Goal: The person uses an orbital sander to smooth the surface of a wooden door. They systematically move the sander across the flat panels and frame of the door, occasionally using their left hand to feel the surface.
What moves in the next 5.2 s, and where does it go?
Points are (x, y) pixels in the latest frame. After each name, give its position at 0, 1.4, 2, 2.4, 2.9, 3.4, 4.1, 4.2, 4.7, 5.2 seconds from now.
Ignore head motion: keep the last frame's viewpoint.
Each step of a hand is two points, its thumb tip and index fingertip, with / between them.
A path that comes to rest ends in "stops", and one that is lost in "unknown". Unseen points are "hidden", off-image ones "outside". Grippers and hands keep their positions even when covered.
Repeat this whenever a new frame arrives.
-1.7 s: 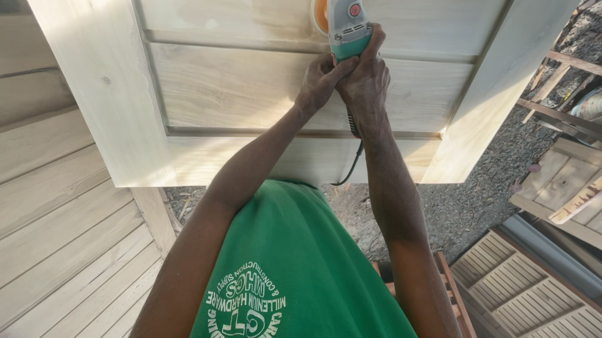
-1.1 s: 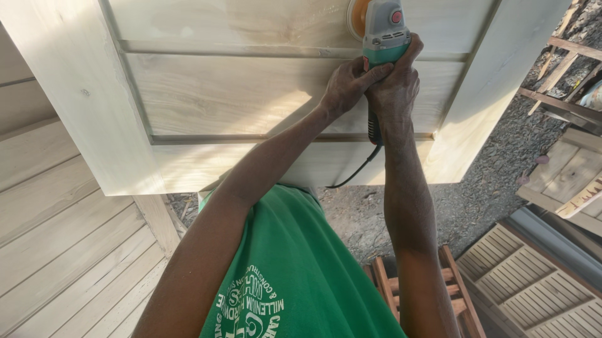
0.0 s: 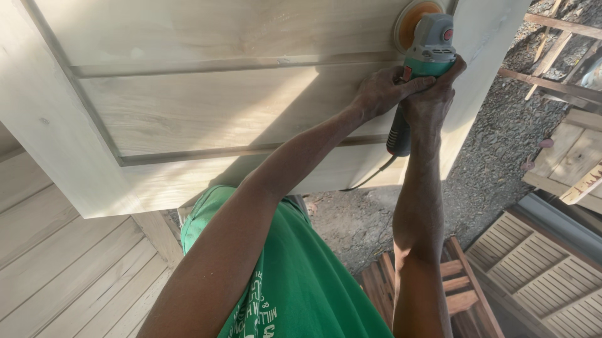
teal and grey corded sander with orange disc: (427, 66) (272, 57) (172, 46) (140, 39) (127, 47) (122, 37) (115, 25) (110, 7) outside outside
left hand: (428, 86)/(416, 81) (266, 76)/(279, 75) (164, 64)/(188, 62) (133, 58)/(161, 60) (123, 64)/(147, 60) (116, 54)/(142, 52) (105, 41)/(134, 41) (100, 25)/(132, 27) outside outside
right hand: (406, 72)/(450, 56) (257, 69)/(290, 38) (164, 59)/(184, 20) (132, 55)/(147, 12) (114, 59)/(131, 19) (112, 51)/(127, 7) (107, 42)/outside (106, 27)/outside outside outside

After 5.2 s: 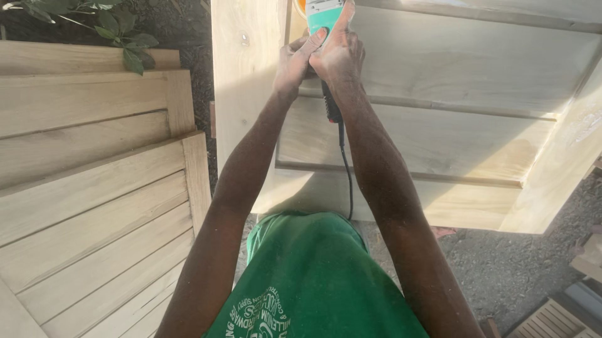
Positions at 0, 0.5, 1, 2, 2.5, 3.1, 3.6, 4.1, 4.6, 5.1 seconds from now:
teal and grey corded sander with orange disc: (325, 19) (320, 37) (402, 45) (311, 105) (314, 64) (307, 82) (325, 54) (403, 70) (440, 67) (388, 68)
left hand: (319, 33)/(324, 43) (318, 52)/(324, 59) (394, 60)/(389, 65) (307, 117)/(312, 116) (308, 80)/(314, 83) (302, 95)/(309, 97) (316, 71)/(322, 74) (358, 86)/(348, 68) (326, 61)/(320, 28) (313, 52)/(310, 22)
right hand: (316, 43)/(353, 2) (308, 49)/(345, 17) (381, 52)/(422, 37) (297, 115)/(329, 86) (301, 74)/(335, 47) (293, 91)/(321, 64) (310, 63)/(343, 39) (384, 82)/(423, 58) (417, 83)/(460, 59) (375, 80)/(412, 53)

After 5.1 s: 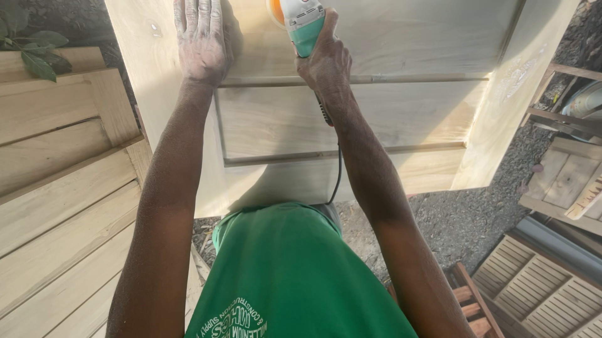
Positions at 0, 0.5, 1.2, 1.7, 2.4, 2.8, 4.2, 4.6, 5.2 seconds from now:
teal and grey corded sander with orange disc: (307, 32) (413, 42) (333, 12) (406, 7) outside (347, 4) (490, 51) (473, 96) (469, 39)
left hand: (225, 24)/outside (235, 21)/outside (262, 3)/outside outside outside outside (250, 5)/outside stops
right hand: (298, 46)/(326, 11) (395, 59)/(431, 32) (323, 36)/outside (390, 31)/outside (307, 29)/outside (338, 29)/outside (465, 70)/(510, 49) (451, 108)/(493, 88) (444, 54)/(496, 30)

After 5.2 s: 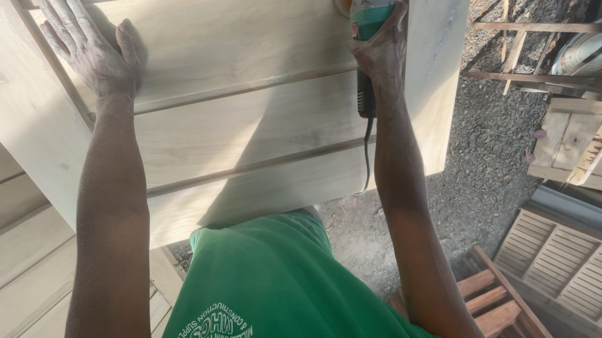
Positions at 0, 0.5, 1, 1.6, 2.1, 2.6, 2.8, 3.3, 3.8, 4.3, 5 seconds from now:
teal and grey corded sander with orange disc: (373, 17) (319, 46) (380, 34) (185, 51) (247, 42) (353, 36) (380, 34) (396, 47) (252, 68) (113, 88) (207, 90)
left hand: (120, 27)/outside (121, 21)/(64, 2) (202, 44)/(152, 20) (183, 67)/(207, 68) (249, 52)/(264, 57) (360, 44)/(360, 56) (389, 43)/(384, 55) (407, 55)/(397, 65) (251, 79)/(264, 79) (110, 99)/(145, 90) (204, 97)/(224, 93)
right hand: (355, 38)/(395, 2) (309, 61)/(336, 29) (362, 57)/(398, 24) (195, 68)/(205, 24) (247, 52)/(266, 21) (338, 47)/(371, 22) (363, 43)/(400, 22) (376, 59)/(414, 38) (238, 88)/(263, 50) (131, 115)/(123, 62) (192, 104)/(214, 73)

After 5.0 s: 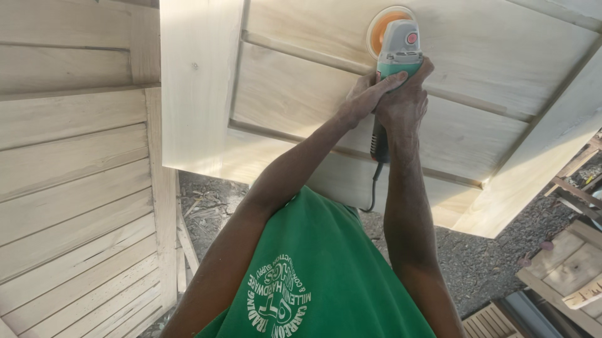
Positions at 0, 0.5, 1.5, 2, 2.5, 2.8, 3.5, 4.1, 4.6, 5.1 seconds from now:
teal and grey corded sander with orange disc: (398, 69) (301, 27) (304, 41) (414, 84) (471, 112) (498, 126) (527, 146) (499, 138) (534, 133) (564, 94)
left hand: (401, 76)/(397, 77) (296, 34)/(306, 40) (303, 46)/(316, 46) (419, 92)/(419, 92) (477, 123)/(463, 122) (496, 135)/(479, 124) (431, 105)/(450, 55) (354, 54)/outside (326, 32)/outside (332, 24)/outside
right hand: (377, 75)/(418, 58) (290, 51)/(324, 9) (297, 66)/(331, 25) (397, 86)/(435, 78) (456, 110)/(492, 108) (476, 123)/(515, 122) (499, 149)/(546, 146) (479, 138)/(521, 135) (505, 141)/(556, 135) (528, 106)/(585, 99)

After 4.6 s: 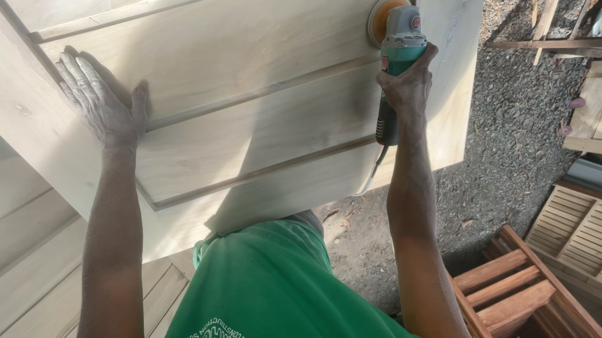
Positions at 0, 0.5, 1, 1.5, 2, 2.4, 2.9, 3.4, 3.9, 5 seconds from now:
teal and grey corded sander with orange disc: (402, 55) (404, 3) (300, 26) (229, 31) outside outside outside outside (110, 51) (197, 84)
left hand: (145, 86)/(77, 62) (145, 77)/(69, 52) (198, 48)/(140, 11) (161, 51)/(105, 17) (139, 54)/(68, 25) (140, 50)/(71, 25) (141, 53)/(81, 26) (198, 51)/(180, 21) (104, 68)/(138, 68) (157, 110)/(119, 90)
right hand: (383, 77)/(422, 45) (383, 33)/outside (288, 47)/(315, 11) (229, 51)/(241, 8) (328, 18)/outside (261, 24)/outside (300, 15)/outside (267, 20)/outside (108, 69)/(116, 21) (197, 104)/(204, 62)

